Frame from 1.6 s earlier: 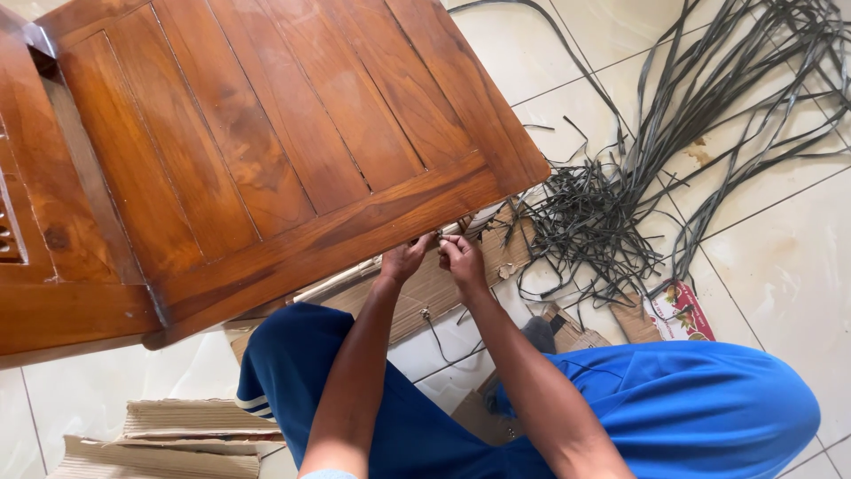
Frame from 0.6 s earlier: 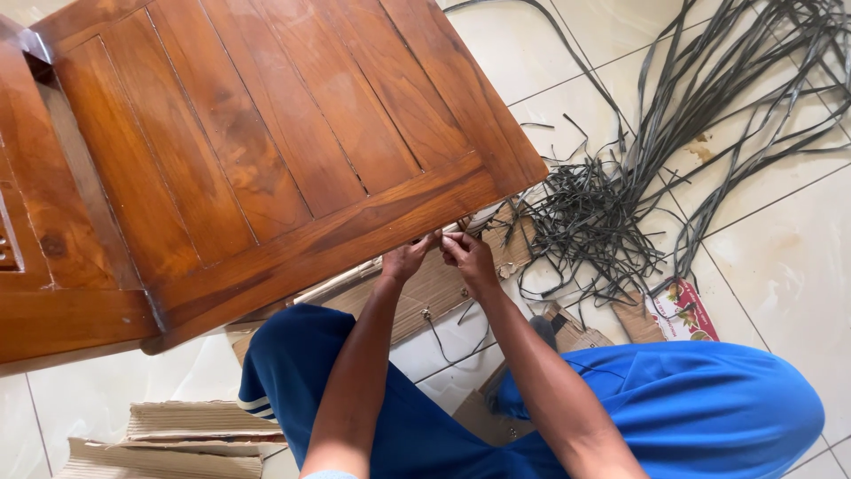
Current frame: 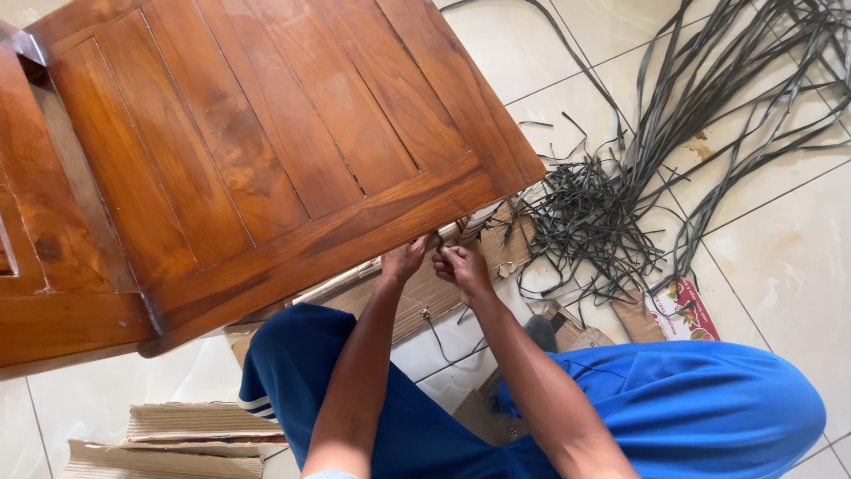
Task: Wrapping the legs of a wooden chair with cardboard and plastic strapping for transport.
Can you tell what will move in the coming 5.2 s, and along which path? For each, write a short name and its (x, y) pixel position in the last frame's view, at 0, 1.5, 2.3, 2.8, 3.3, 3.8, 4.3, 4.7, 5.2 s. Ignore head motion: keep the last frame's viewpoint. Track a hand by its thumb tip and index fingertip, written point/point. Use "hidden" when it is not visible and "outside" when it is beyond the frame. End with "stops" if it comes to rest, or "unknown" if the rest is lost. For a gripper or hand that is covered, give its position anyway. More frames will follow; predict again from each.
left hand: (426, 230)/(424, 234) (414, 238)/(419, 232) (410, 240)/(433, 227) (418, 241)/(437, 234) (435, 239)/(431, 240) (432, 247)/(435, 243) (442, 241)/(429, 249) (443, 242)/(426, 256) (431, 246)/(436, 241)

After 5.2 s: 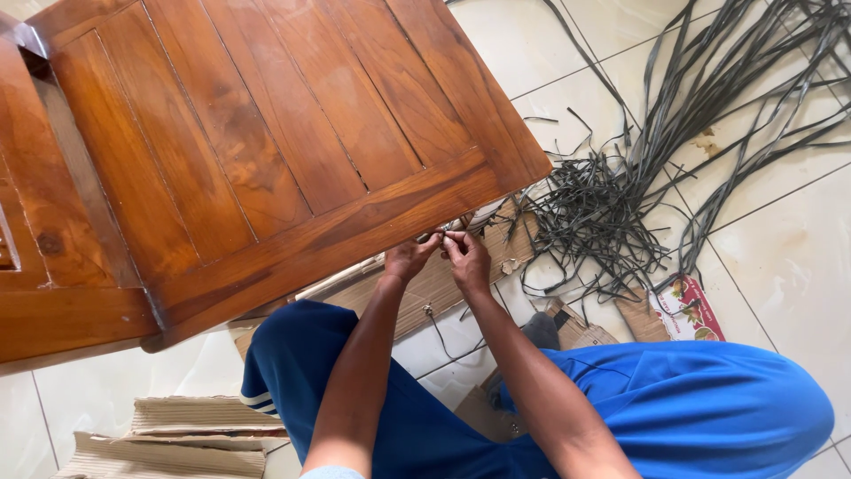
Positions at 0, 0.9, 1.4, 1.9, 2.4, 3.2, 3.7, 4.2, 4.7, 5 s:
short black plastic strap: (465, 313) (465, 313) (465, 313) (465, 313) (502, 313) (513, 391) (486, 378) (474, 395) (454, 326) (421, 309)
left hand: (436, 240)/(440, 235) (439, 230)/(425, 243) (443, 233)/(422, 252) (451, 232)/(442, 215) (476, 262)/(472, 261) (473, 282)/(473, 278) (428, 253)/(430, 256) (462, 285)/(463, 281) (405, 259)/(401, 240) (404, 257)/(399, 246)
right hand: (446, 238)/(445, 232) (452, 250)/(452, 248) (455, 278)/(454, 276) (490, 302)/(491, 294) (494, 314)/(487, 300) (482, 293)/(482, 285) (489, 292)/(492, 300) (469, 297)/(466, 283) (470, 287)/(473, 292) (450, 286)/(450, 291)

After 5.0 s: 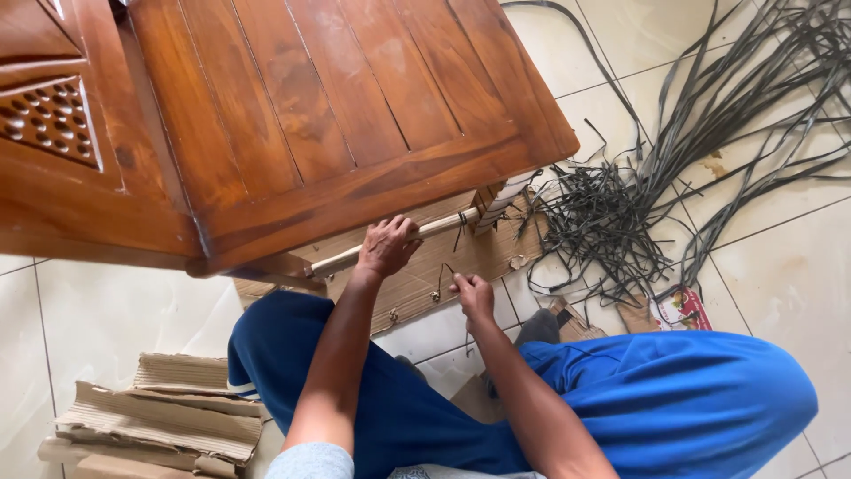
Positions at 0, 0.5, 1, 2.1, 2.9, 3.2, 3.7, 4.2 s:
short black plastic strap: (445, 271) (410, 234) (407, 222) (409, 227) (406, 227) (407, 237) stops
left hand: (417, 243)/(413, 231) (414, 237)/(406, 238) (416, 235)/(406, 235) (384, 240)/(411, 231) (408, 248)/(414, 243) (411, 250)/(415, 247) (407, 253)/(407, 248) (407, 242)/(423, 235)
right hand: (457, 277)/(456, 282) (427, 242)/(428, 241) (424, 238)/(424, 242) (433, 231)/(430, 233) (433, 232)/(432, 240) (428, 263)/(435, 250) (422, 259)/(420, 253) (420, 261)/(418, 266)

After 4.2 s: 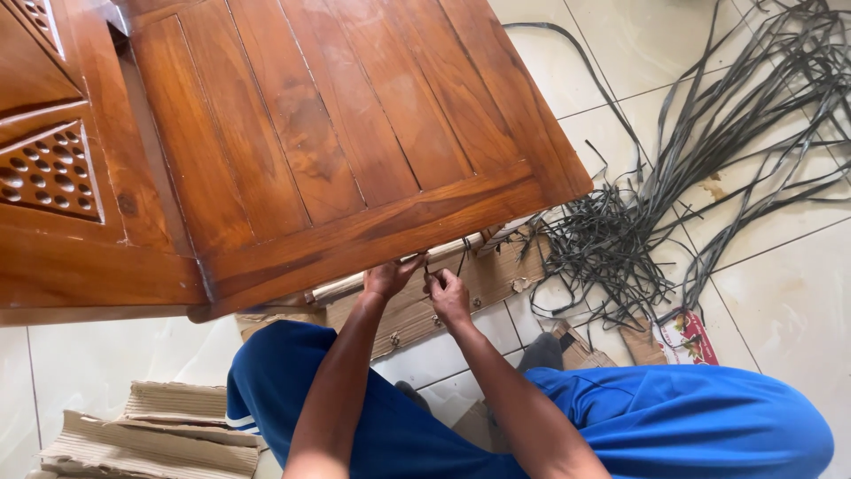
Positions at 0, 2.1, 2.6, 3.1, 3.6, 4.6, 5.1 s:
left hand: (412, 259)/(429, 252) (425, 268)/(420, 260) (420, 263)/(433, 255) (412, 257)/(430, 250) (415, 254)/(427, 245) (429, 259)/(422, 255) (423, 256)/(410, 248)
right hand: (426, 278)/(423, 283) (423, 267)/(424, 267) (432, 253)/(436, 251) (431, 256)/(430, 255) (428, 264)/(425, 260) (434, 256)/(427, 257) (431, 256)/(427, 257)

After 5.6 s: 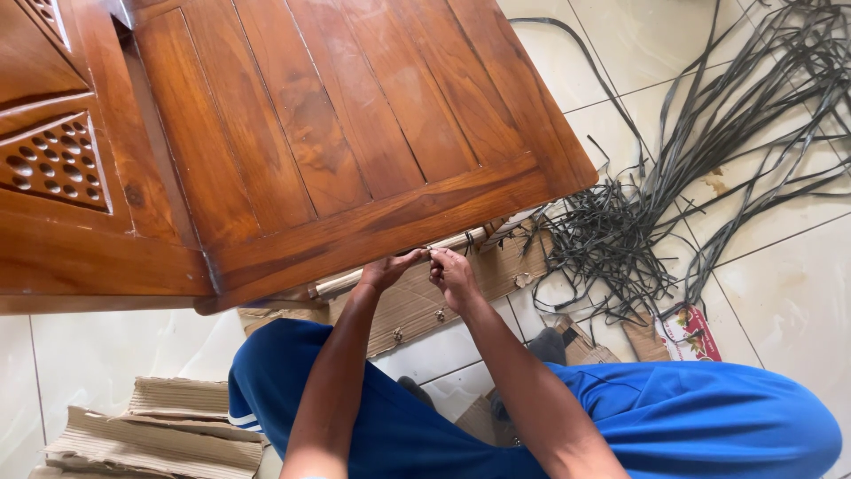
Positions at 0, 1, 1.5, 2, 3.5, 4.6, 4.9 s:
left hand: (391, 266)/(410, 245) (410, 249)/(412, 244) (399, 255)/(417, 243) (400, 248)/(415, 239) (427, 256)/(416, 243) stops

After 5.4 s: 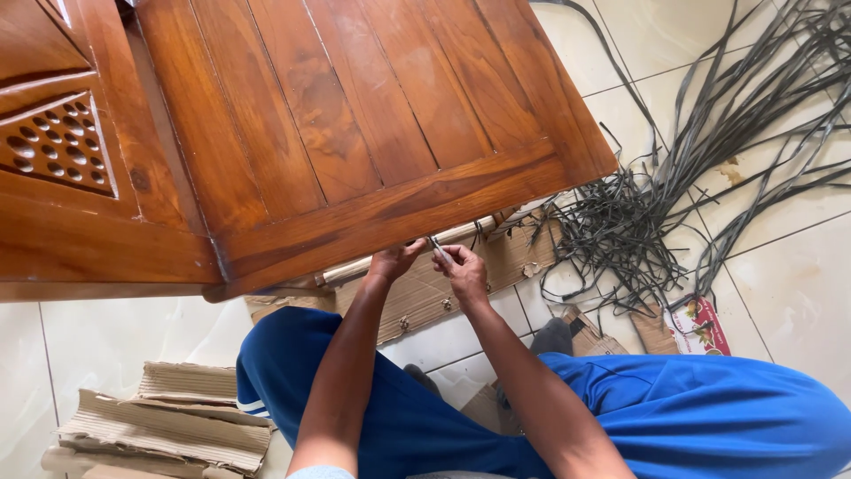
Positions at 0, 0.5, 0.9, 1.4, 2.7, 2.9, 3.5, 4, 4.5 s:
left hand: (409, 243)/(427, 233) (426, 235)/(415, 242) (425, 233)/(412, 248) (433, 235)/(410, 237) (434, 235)/(429, 221) (474, 247)/(473, 239) (553, 303)/(555, 299) (540, 309)/(542, 306) (536, 309)/(537, 304)
right hand: (435, 251)/(438, 246) (440, 256)/(438, 255) (438, 260)/(436, 260) (441, 262)/(441, 264) (481, 279)/(478, 280) (498, 280)/(495, 282) (551, 290)/(550, 286) (581, 290)/(586, 282) (574, 286)/(567, 277)

